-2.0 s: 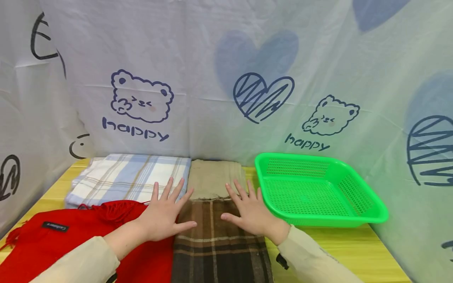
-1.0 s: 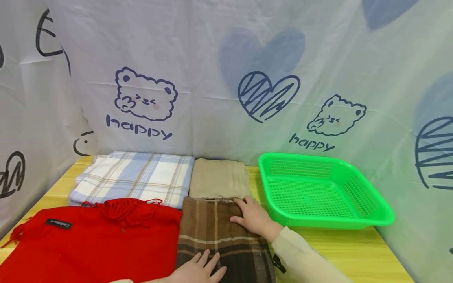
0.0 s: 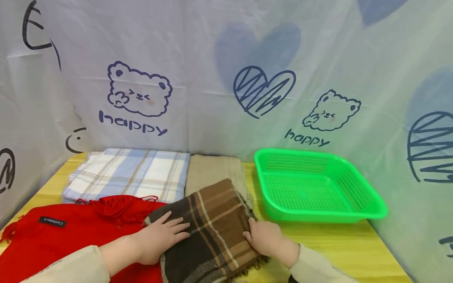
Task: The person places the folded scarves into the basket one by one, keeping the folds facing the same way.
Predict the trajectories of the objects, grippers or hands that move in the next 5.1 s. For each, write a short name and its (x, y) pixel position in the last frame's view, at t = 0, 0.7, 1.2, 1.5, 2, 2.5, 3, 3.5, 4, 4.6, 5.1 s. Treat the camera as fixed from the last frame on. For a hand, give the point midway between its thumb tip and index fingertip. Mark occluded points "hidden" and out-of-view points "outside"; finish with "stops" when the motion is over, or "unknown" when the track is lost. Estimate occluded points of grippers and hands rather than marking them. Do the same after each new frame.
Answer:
brown plaid scarf: (209, 233) (206, 230) (211, 230) (211, 229) (211, 229) (214, 223) (233, 188) (268, 150) (302, 127) (313, 151) (313, 171)
left hand: (180, 239) (192, 251) (180, 229) (174, 211) (176, 212) (178, 200) (190, 164) (222, 128) (260, 107) (274, 138) (273, 156)
right hand: (245, 221) (226, 212) (241, 219) (250, 212) (247, 212) (249, 202) (267, 170) unknown

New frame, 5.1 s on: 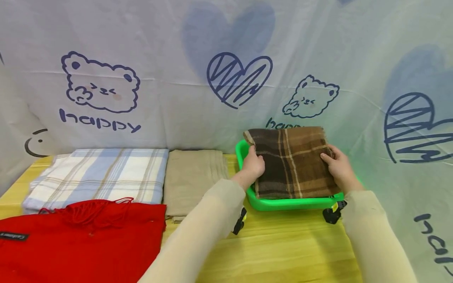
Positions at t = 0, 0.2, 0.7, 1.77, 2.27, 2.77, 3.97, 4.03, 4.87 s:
brown plaid scarf: (293, 161) (292, 164) (292, 166) (283, 176) stops
beige scarf: (195, 179) (195, 179) (195, 179) (195, 179) (195, 179) (188, 183) (195, 194) (195, 195) (196, 205)
left hand: (254, 148) (254, 151) (253, 154) (215, 143) (196, 172) (193, 191) (200, 204) (201, 204) (204, 214)
right hand: (317, 146) (317, 148) (320, 152) (290, 143) (234, 133) unknown

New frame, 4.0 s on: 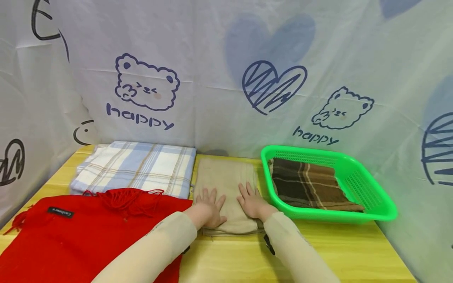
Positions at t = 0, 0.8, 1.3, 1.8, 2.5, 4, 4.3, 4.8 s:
beige scarf: (227, 193) (229, 203) (231, 209) (232, 218) (238, 233) (244, 242) (242, 241) (231, 232)
left hand: (225, 204) (228, 214) (224, 186) (225, 196) unknown

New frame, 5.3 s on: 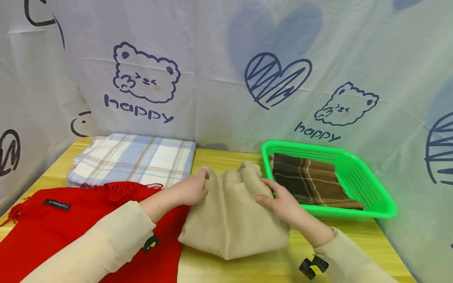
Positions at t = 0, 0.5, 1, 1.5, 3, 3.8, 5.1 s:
beige scarf: (235, 211) (239, 193) (231, 211) (230, 220) (230, 231) (230, 228) (234, 227)
left hand: (206, 181) (206, 166) (204, 179) (207, 186) (210, 195) (225, 238) unknown
right hand: (255, 185) (266, 170) (257, 187) (254, 195) (252, 208) (247, 222) (242, 214)

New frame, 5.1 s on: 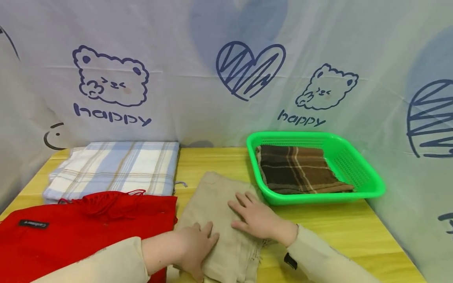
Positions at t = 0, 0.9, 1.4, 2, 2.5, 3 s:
beige scarf: (221, 225) (216, 223) (220, 218) (217, 219) (281, 152) (313, 138)
right hand: (228, 212) (249, 212) (246, 206) (241, 194) (308, 127) (339, 117)

